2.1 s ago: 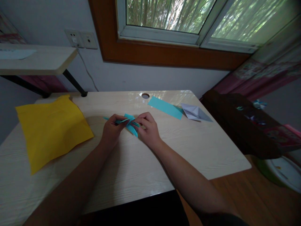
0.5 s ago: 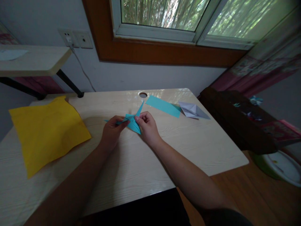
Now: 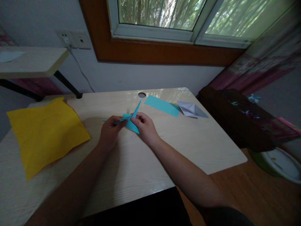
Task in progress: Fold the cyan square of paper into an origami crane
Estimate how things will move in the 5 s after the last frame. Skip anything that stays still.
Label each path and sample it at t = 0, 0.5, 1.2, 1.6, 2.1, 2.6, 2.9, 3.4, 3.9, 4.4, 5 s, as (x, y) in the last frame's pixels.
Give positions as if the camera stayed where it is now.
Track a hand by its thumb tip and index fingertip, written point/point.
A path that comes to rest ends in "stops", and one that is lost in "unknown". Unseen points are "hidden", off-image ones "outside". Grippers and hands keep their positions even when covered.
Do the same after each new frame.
left hand: (127, 121)/(123, 123) (128, 126)/(131, 121) (124, 123)/(130, 122) (129, 123)/(112, 115) (128, 122)/(126, 123) (125, 121)/(124, 123) (123, 119)/(122, 123) (126, 119)/(122, 124) (127, 122)/(124, 127) stops

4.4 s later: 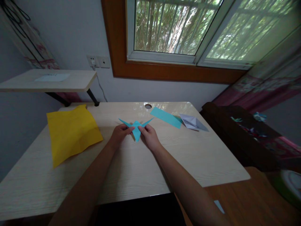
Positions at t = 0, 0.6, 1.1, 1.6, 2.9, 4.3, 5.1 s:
cyan origami crane: (136, 130) (137, 129) (137, 130) (137, 134) (134, 131) (131, 130) (130, 128)
left hand: (135, 127)/(132, 131) (135, 127)/(133, 132) (136, 128)/(133, 134) (135, 130)/(132, 137) (133, 127)/(129, 133) unknown
right hand: (139, 127)/(139, 130) (140, 126)/(141, 130) (140, 126)/(140, 130) (139, 128)/(140, 135) (155, 118)/(148, 125) (135, 131)/(137, 133) (134, 132)/(135, 134)

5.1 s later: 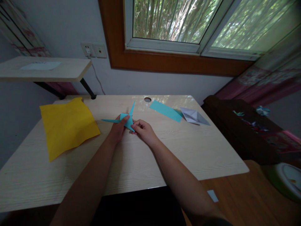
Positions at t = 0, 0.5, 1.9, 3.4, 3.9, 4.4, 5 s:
cyan origami crane: (128, 122) (128, 120) (127, 120) (135, 123) (136, 125) stops
left hand: (130, 116)/(130, 118) (131, 118)/(131, 120) (126, 113)/(130, 116) (134, 119)/(131, 124) (135, 120)/(133, 124) (131, 115)/(133, 117) (125, 114)/(124, 112)
right hand: (132, 126)/(133, 128) (132, 124)/(133, 127) (130, 127)/(132, 128) (136, 120)/(135, 126) (138, 119)/(139, 125) stops

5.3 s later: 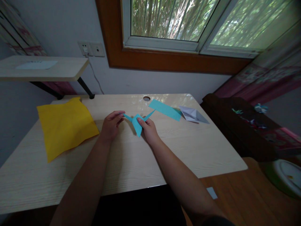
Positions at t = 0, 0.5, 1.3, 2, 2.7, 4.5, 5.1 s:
right hand: (138, 119)/(138, 123) (139, 118)/(139, 122) (140, 118)/(139, 121) (136, 120)/(138, 126) (137, 120)/(139, 126) (137, 120)/(139, 125) (145, 114)/(144, 123)

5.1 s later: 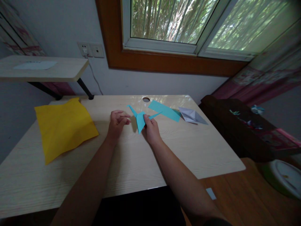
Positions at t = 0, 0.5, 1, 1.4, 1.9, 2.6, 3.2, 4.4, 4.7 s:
cyan origami crane: (140, 121) (139, 122) (133, 118) stops
left hand: (127, 118)/(123, 113) (136, 127)/(140, 123) (130, 119)/(132, 117) (132, 120)/(131, 119) (134, 121)/(130, 122) (133, 121)/(123, 113) (135, 120)/(132, 118) (134, 121)/(132, 119) (132, 121)/(132, 119)
right hand: (145, 115)/(144, 124) (144, 116)/(143, 124) (143, 118)/(146, 113) (137, 121)/(137, 119) (137, 119)/(141, 121) (138, 120)/(153, 107) (138, 120)/(144, 111) (138, 121)/(139, 120) (138, 123)/(137, 119)

